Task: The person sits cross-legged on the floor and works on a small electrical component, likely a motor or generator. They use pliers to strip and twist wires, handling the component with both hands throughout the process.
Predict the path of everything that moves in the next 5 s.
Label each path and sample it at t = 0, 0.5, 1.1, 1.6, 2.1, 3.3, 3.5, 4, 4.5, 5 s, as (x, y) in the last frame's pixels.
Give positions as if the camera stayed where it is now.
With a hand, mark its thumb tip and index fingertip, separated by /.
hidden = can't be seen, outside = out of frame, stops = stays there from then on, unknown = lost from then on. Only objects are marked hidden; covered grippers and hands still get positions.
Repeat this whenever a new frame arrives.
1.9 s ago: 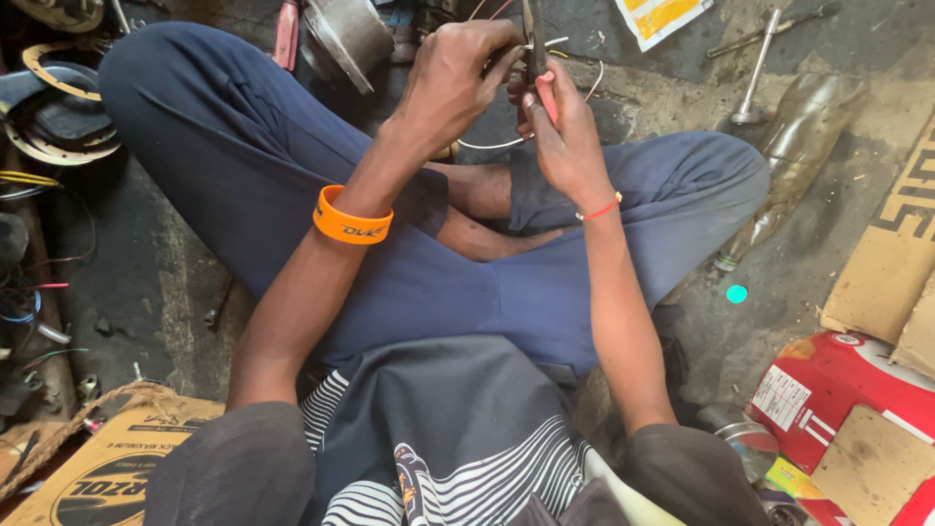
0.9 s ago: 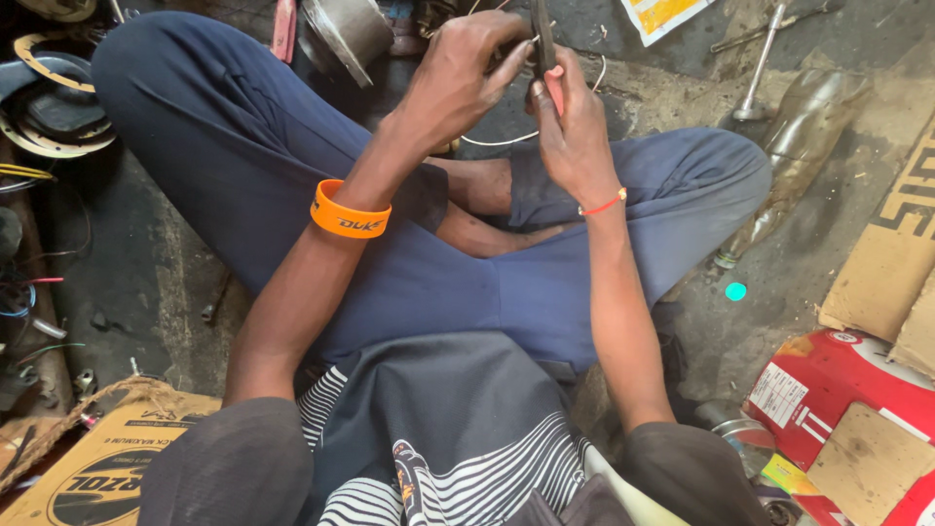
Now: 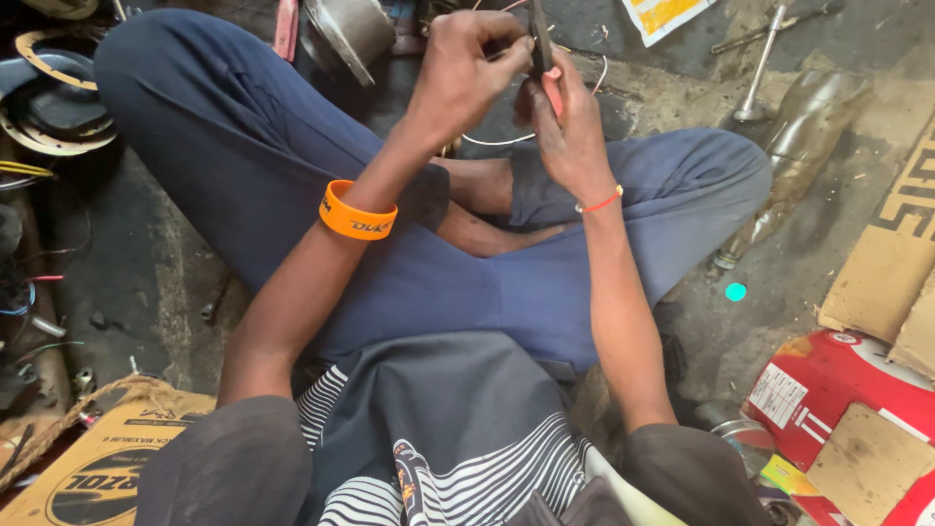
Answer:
red-handled pliers: (545, 66) (551, 65) (554, 65) (551, 67) (510, 78) (501, 69) (518, 68) (549, 67) (549, 74) (551, 79)
white wire leads: (529, 42) (530, 43) (526, 36) (526, 37) (499, 57) (494, 7) (495, 21) (531, 42) (530, 51) (527, 61)
left hand: (530, 43)/(522, 47) (524, 44)/(528, 60) (517, 36)/(521, 33) (519, 37)/(515, 47) (499, 63)/(493, 68) (510, 40)/(502, 18) (500, 55)/(487, 19) (534, 70)/(518, 42) (535, 78)/(514, 51) (538, 81)/(514, 65)
right hand: (532, 87)/(535, 39) (534, 78)/(545, 31) (537, 83)/(542, 36) (532, 89)/(547, 32) (511, 104)/(518, 54) (496, 85)/(487, 72) (513, 82)/(521, 36) (529, 91)/(534, 43) (535, 89)/(527, 61) (538, 103)/(525, 64)

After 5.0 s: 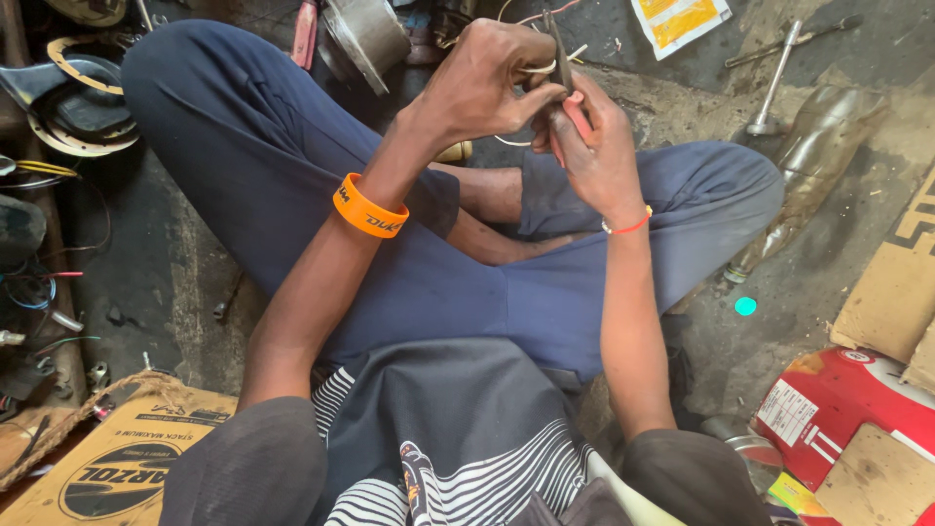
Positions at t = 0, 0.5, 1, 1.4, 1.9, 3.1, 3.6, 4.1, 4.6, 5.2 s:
red-handled pliers: (568, 88) (570, 90) (592, 80) (590, 81) (583, 80) (568, 82) (580, 79) (558, 92) (553, 88) (596, 66)
white wire leads: (545, 69) (544, 75) (544, 59) (541, 22) (554, 53) (531, 28) (530, 18) (519, 14) (530, 16) (544, 32)
left hand: (555, 89)/(533, 73) (558, 96)/(525, 84) (551, 80)/(504, 72) (529, 32)/(511, 35) (553, 72)/(538, 61) (534, 48)/(526, 42) (518, 27)/(523, 21) outside/(509, 14) (530, 22)/(521, 42) (541, 43)/(528, 39)
right hand: (555, 111)/(543, 73) (565, 120)/(551, 84) (573, 102)/(570, 63) (571, 103)/(575, 51) (579, 95)/(583, 46) (561, 112)/(559, 62) (567, 96)/(573, 48) (556, 110)/(549, 65) (551, 108)/(542, 71) (571, 82)/(570, 60)

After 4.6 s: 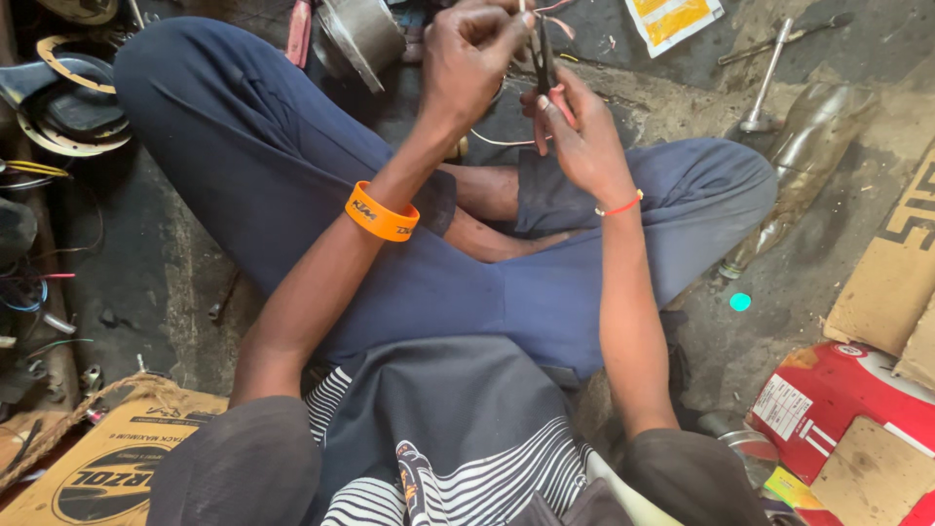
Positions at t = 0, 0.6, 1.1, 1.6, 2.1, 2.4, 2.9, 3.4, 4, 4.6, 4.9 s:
red-handled pliers: (549, 85) (592, 63) (550, 81) (563, 78) (558, 76) (559, 76) (560, 73) (560, 75) (595, 62) (530, 91) (521, 74)
white wire leads: (526, 13) (539, 29) (535, 41) (545, 53) (537, 50) (537, 53) (543, 48) (541, 55) (566, 57) (548, 15) (494, 16)
left hand: (525, 18)/(517, 39) (537, 40)/(524, 36) (531, 42)/(526, 43) (537, 59)/(532, 53) (538, 51)/(533, 50) (542, 56)/(539, 53) (547, 63)/(542, 53) (547, 59)/(539, 50) (557, 65)/(551, 97) (531, 55)/(542, 5) (504, 57)/(499, 45)
right hand: (547, 105)/(538, 68) (567, 79)/(565, 57) (541, 100)/(538, 71) (547, 95)/(547, 61) (544, 94)/(546, 51) (544, 92)/(554, 40) (550, 94)/(554, 43) (551, 96)/(558, 39) (563, 74)/(577, 31) (525, 80)/(516, 48) (518, 84)/(521, 48)

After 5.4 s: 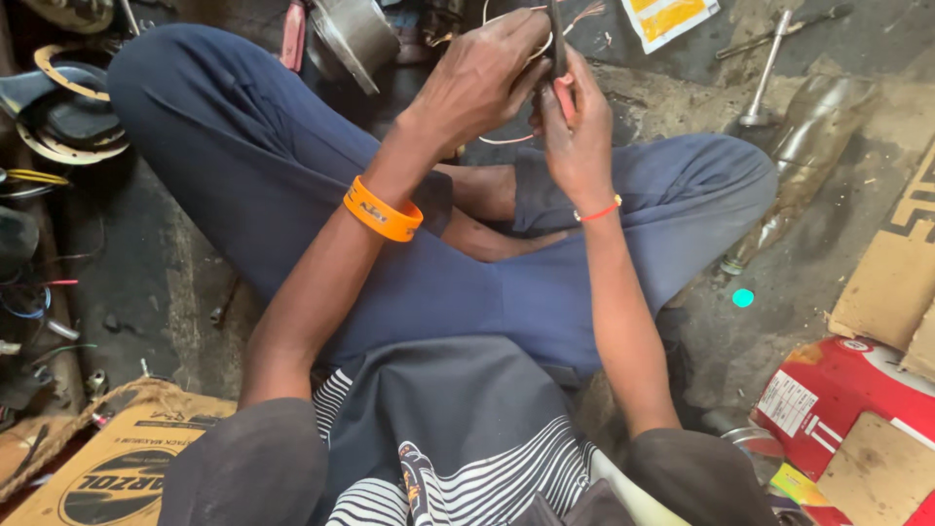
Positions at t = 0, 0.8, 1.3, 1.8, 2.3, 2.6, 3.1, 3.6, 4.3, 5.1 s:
red-handled pliers: (561, 73) (556, 85) (560, 90) (565, 98) (570, 108) (572, 117) (591, 106) (563, 100) (554, 84) (556, 72)
white wire leads: (541, 50) (531, 67) (533, 78) (535, 93) (531, 105) (528, 113) (525, 166) (523, 51) (536, 63) (529, 57)
left hand: (539, 68)/(534, 42) (538, 85)/(516, 69) (541, 83)/(513, 82) (538, 101)/(506, 89) (530, 116)/(501, 92) (523, 133)/(500, 117) (523, 192)/(493, 157) (526, 19)/(488, 55) (532, 68)/(520, 82) (551, 60)/(522, 68)
right hand: (538, 91)/(545, 41) (547, 110)/(537, 60) (554, 117)/(542, 64) (559, 124)/(548, 78) (562, 136)/(549, 90) (562, 144)/(551, 98) (577, 130)/(567, 94) (566, 126)/(555, 73) (545, 108)/(549, 46) (552, 94)/(552, 38)

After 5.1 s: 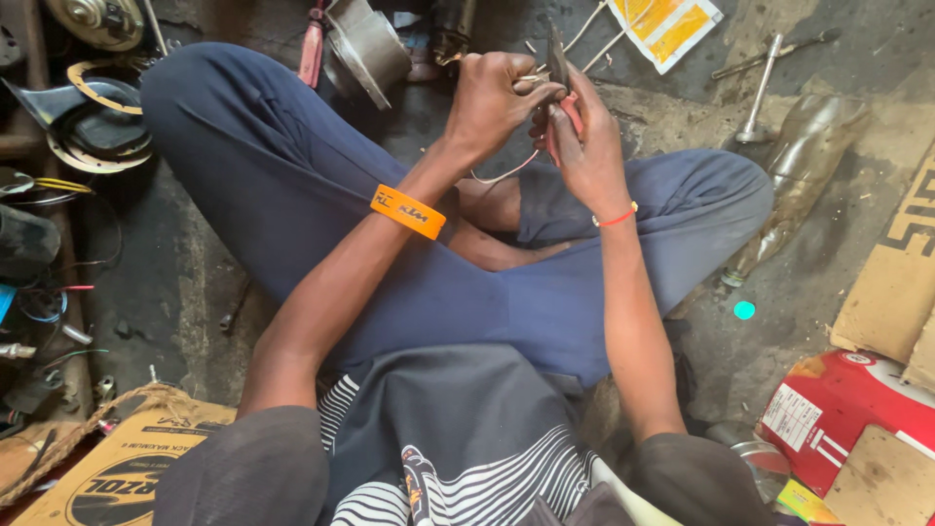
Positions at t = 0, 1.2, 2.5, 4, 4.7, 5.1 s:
red-handled pliers: (561, 94) (560, 73) (617, 67) (675, 63) (680, 65) (644, 69)
white wire leads: (535, 79) (533, 91) (539, 75) (543, 138) (562, 124) (560, 120)
left hand: (556, 82)/(528, 89) (566, 74)/(511, 106) (538, 63)/(539, 62) (526, 134)/(526, 134) (550, 130)/(539, 116) (564, 119)/(572, 132)
right hand: (556, 114)/(557, 61) (568, 79)/(596, 29) (580, 75)/(604, 67) (625, 75)/(653, 65) (628, 75)/(655, 60) (596, 88)/(621, 67)

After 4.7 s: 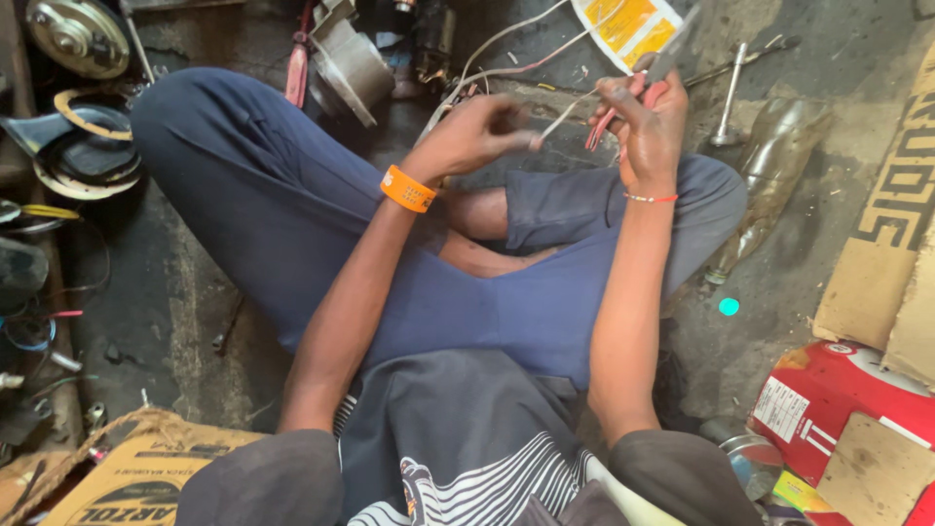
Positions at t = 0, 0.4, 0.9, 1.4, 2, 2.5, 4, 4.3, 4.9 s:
red-handled pliers: (653, 76) (620, 81) (605, 89) (683, 81) (591, 105) (631, 86) (607, 92) (618, 87) (623, 82)
white wire leads: (544, 136) (542, 132) (543, 140) (529, 134) (529, 131) (524, 129) (547, 130) (543, 134) (533, 122)
left hand: (533, 141)/(522, 128) (546, 131)/(554, 143) (539, 152)/(532, 146) (529, 137)/(517, 134) (526, 140)/(520, 131) (523, 136)/(511, 125) (542, 138)/(542, 135) (536, 144)/(533, 134) (535, 130)/(524, 126)
right hand: (604, 87)/(630, 72) (574, 101)/(598, 79) (569, 107)/(588, 84) (626, 78)/(648, 70) (555, 133)/(567, 112) (572, 111)/(589, 90) (560, 118)/(573, 88) (582, 99)/(596, 76) (602, 89)/(601, 61)

